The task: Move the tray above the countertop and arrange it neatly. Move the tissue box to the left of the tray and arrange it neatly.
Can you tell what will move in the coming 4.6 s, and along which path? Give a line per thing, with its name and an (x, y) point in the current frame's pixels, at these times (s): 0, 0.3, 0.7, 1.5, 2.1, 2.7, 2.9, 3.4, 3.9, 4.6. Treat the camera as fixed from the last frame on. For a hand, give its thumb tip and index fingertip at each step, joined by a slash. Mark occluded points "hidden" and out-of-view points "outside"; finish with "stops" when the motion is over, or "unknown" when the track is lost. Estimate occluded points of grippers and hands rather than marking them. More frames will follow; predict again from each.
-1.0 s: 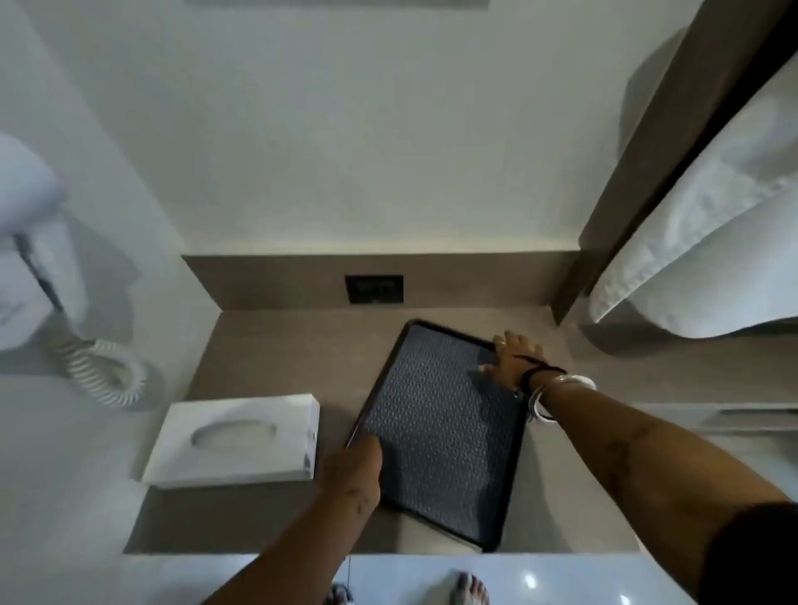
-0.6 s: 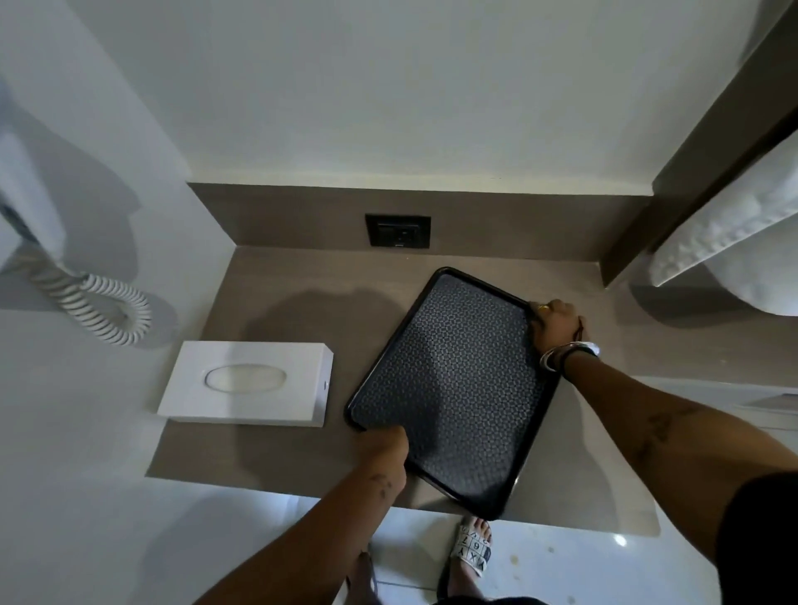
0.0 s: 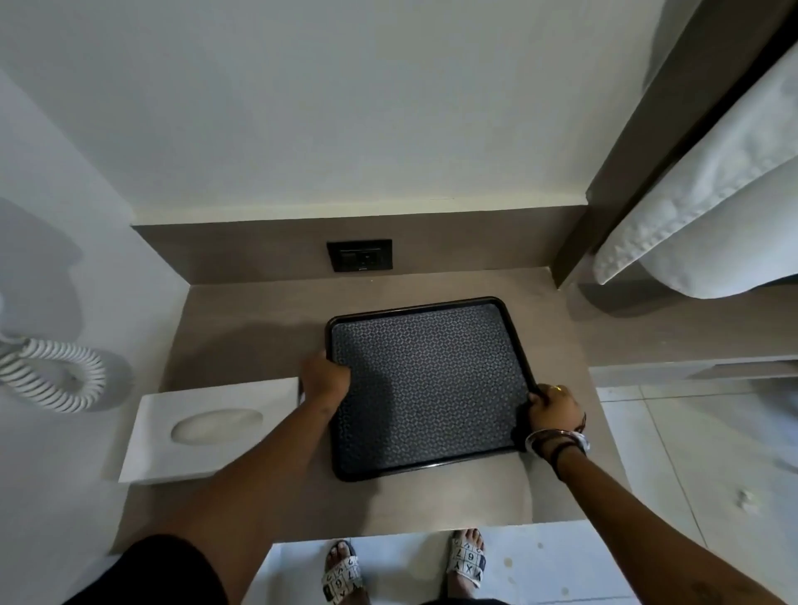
black rectangular tray: (428, 385) (424, 389) (427, 386) (416, 342) (415, 335) stops
white tissue box: (214, 428) (214, 428) (214, 428) (214, 428) (214, 428) (221, 426) (222, 427) (218, 395) (200, 347) (195, 350)
left hand: (339, 369)/(347, 372) (343, 376)/(344, 376) (410, 460)/(377, 415) (399, 427)/(368, 389) (398, 417)/(367, 376) (231, 478)/(232, 373) (219, 486)/(223, 379) (238, 436)/(209, 356) (244, 350)/(165, 333) (257, 393)/(214, 345)
right hand: (535, 399)/(537, 394) (531, 410)/(533, 406) (458, 456)/(479, 413) (423, 423)/(448, 380) (420, 416)/(441, 372) (342, 507)/(345, 442) (337, 510)/(339, 444) (337, 509)/(338, 444) (340, 506)/(340, 445) (343, 504)/(343, 446)

